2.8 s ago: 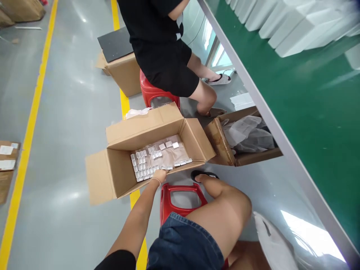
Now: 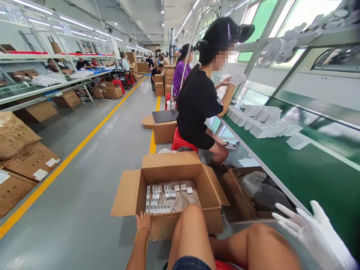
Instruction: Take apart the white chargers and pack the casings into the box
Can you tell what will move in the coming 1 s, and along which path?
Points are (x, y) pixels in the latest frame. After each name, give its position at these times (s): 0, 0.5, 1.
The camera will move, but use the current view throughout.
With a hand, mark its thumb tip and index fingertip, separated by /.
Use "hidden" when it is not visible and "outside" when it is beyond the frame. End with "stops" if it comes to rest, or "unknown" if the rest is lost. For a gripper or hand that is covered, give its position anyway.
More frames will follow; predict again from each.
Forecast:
long open cardboard box: (169, 195) (172, 197) (185, 191)
left hand: (151, 221)/(149, 215) (161, 232)/(157, 231) (164, 228)/(161, 230)
right hand: (307, 211)/(315, 201) (208, 194)/(209, 194) (173, 194)/(174, 194)

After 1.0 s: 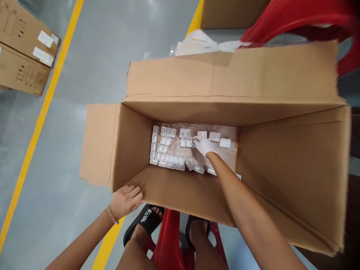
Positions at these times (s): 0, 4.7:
right hand: (192, 142)/(194, 140) (199, 170)/(198, 165)

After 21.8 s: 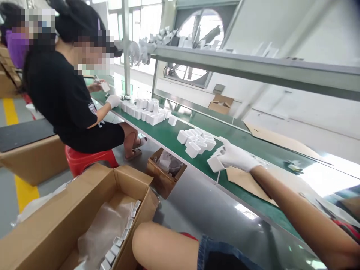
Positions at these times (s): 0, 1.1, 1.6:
bunch of white charger casings: (197, 142) (200, 136) (192, 130)
right hand: (214, 157)/(217, 140) (202, 121)/(201, 120) (190, 120)/(189, 120)

